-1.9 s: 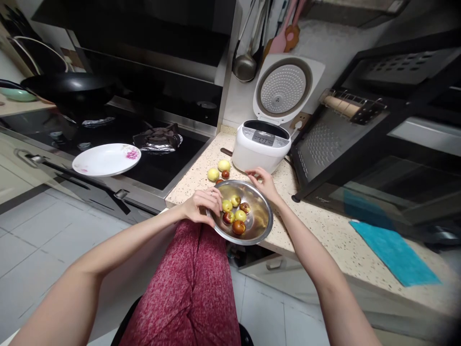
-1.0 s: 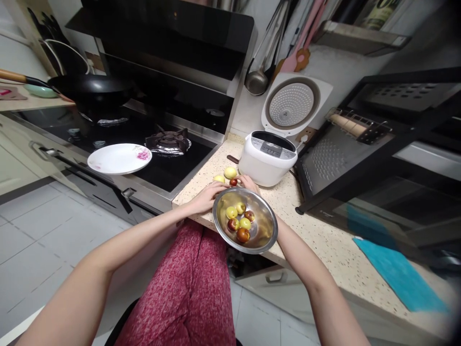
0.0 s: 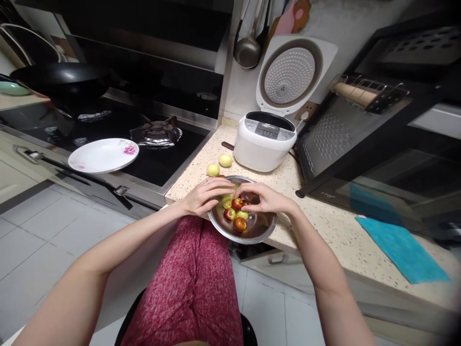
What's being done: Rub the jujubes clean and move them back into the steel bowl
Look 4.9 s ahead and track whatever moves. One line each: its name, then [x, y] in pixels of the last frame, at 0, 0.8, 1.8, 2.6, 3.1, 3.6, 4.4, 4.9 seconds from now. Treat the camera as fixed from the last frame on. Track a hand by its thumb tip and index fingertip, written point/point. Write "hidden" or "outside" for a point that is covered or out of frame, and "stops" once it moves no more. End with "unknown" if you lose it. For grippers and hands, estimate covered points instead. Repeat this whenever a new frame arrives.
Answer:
yellow-green jujube: hidden [216, 179] [216, 174] [228, 191] [221, 207] [221, 210] [224, 207] [224, 207]
left hand: [217, 203]/[234, 193] [211, 182]/[219, 183] [216, 180]/[216, 172] [222, 196]/[228, 187] [218, 185]/[225, 183] [216, 182]/[224, 183] [219, 190]/[226, 177] [216, 186]/[226, 181]
right hand: [241, 210]/[235, 202] [240, 210]/[235, 205] [243, 180]/[240, 179] [226, 197]/[226, 187] [224, 211]/[218, 203] [225, 209]/[218, 206] [257, 169]/[253, 170] [247, 186]/[245, 181]

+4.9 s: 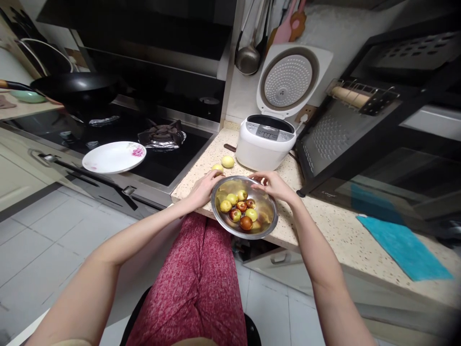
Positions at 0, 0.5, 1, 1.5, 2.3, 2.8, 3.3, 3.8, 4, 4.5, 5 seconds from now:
mottled red-brown jujube: hidden [219, 179] [225, 181] [228, 188] [250, 192] [259, 202] stops
large pale yellow jujube: [217, 168] [217, 168] [217, 168] [217, 168] [217, 168] [217, 168] [217, 168] [218, 168] [218, 169] [214, 170] [226, 181]
left hand: [219, 186]/[228, 181] [220, 181]/[223, 178] [223, 187]/[227, 180] [227, 193]/[228, 185] [226, 193]/[227, 187] [226, 192]/[227, 189] [222, 182]/[224, 181] [221, 180]/[219, 161] [222, 185]/[223, 165] [218, 176]/[216, 167] [226, 192]/[226, 175]
right hand: [249, 185]/[247, 181] [256, 183]/[252, 177] [248, 180]/[245, 175] [235, 192]/[226, 184] [252, 197]/[244, 189] [261, 208]/[257, 203] [256, 209]/[255, 201] [252, 186]/[253, 187] [250, 185]/[251, 186] [249, 182]/[249, 185] [243, 190]/[232, 183]

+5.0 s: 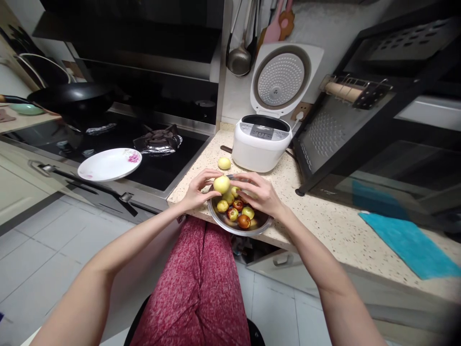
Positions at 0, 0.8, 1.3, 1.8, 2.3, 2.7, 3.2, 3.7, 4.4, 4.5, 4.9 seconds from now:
large pale yellow jujube: [221, 184] [240, 183] [245, 193] [238, 191] stops
large pale yellow jujube: [224, 163] [224, 163] [224, 163] [224, 163] [224, 163] [222, 164] [241, 172] [240, 204] stops
left hand: [221, 195]/[220, 177] [220, 192]/[227, 181] [222, 193]/[228, 188] [221, 192]/[227, 184] [216, 196]/[227, 188] [211, 196]/[221, 190] stops
right hand: [238, 192]/[227, 185] [240, 194]/[236, 177] [243, 202]/[238, 190] [244, 194]/[239, 182] [229, 166]/[224, 161] [224, 169]/[219, 162] [241, 179]/[236, 164] [244, 212]/[232, 200] [243, 211]/[231, 196] [247, 197]/[237, 186] [255, 168]/[252, 170]

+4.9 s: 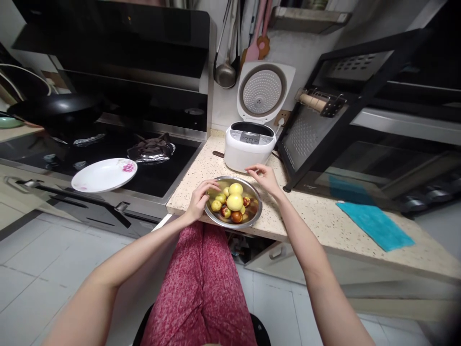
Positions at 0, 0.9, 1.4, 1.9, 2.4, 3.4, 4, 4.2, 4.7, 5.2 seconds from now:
steel bowl: [233, 202] [230, 200] [229, 187] [225, 179] [227, 175] [247, 178] [264, 188] [270, 198] [253, 214] [240, 213]
left hand: [210, 196]/[219, 194] [210, 189]/[217, 178] [220, 189]/[219, 171] [222, 191]/[212, 168] [225, 195]/[214, 171] [229, 203]/[234, 190] [226, 202]/[234, 193] [225, 201]/[233, 191] [220, 194]/[227, 185] [213, 186]/[221, 182]
right hand: [246, 170]/[244, 171] [252, 196]/[263, 207] [245, 171]/[254, 178] [239, 160]/[245, 162] [241, 156]/[245, 158] [250, 154]/[251, 158] [283, 171]/[293, 177] [292, 186]/[309, 197] [273, 205]/[286, 212] [257, 190]/[265, 202]

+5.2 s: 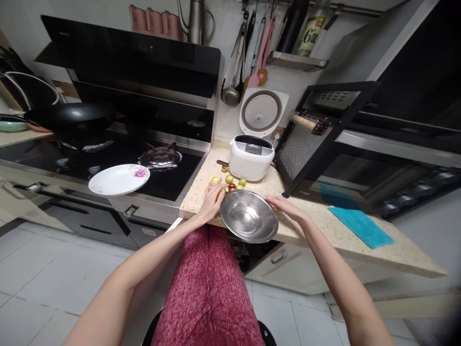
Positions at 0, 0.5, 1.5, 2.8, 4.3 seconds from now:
small green jujube: [242, 182] [245, 180] [243, 182] [242, 209] [242, 209]
left hand: [224, 191]/[230, 187] [226, 195]/[236, 193] [228, 200]/[238, 193] [229, 199]/[238, 196] [227, 196]/[236, 196]
right hand: [263, 194]/[269, 206] [243, 179]/[242, 181] [243, 184]/[237, 180] [246, 202]/[240, 200] [236, 174]/[229, 169]

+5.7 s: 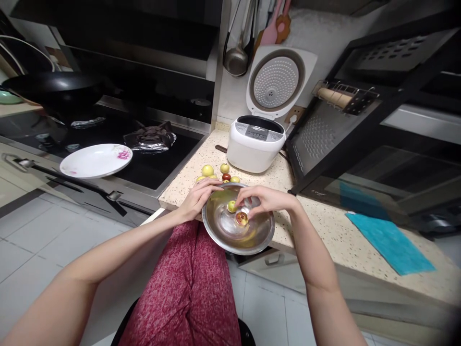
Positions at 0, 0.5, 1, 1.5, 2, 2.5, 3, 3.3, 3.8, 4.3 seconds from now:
yellow-green jujube: [235, 180] [235, 180] [235, 180] [237, 179] [241, 176] [226, 208] [227, 212] stops
left hand: [211, 191]/[224, 192] [208, 183]/[210, 174] [212, 188]/[221, 180] [214, 196]/[227, 194] stops
right hand: [244, 217]/[236, 209] [243, 176]/[238, 173] [238, 183]/[230, 177] [241, 182]/[232, 177] [243, 184]/[238, 172] [228, 214]/[224, 206] [228, 216]/[225, 207] [245, 172]/[241, 173] [228, 185]/[221, 177] [233, 184]/[229, 177]

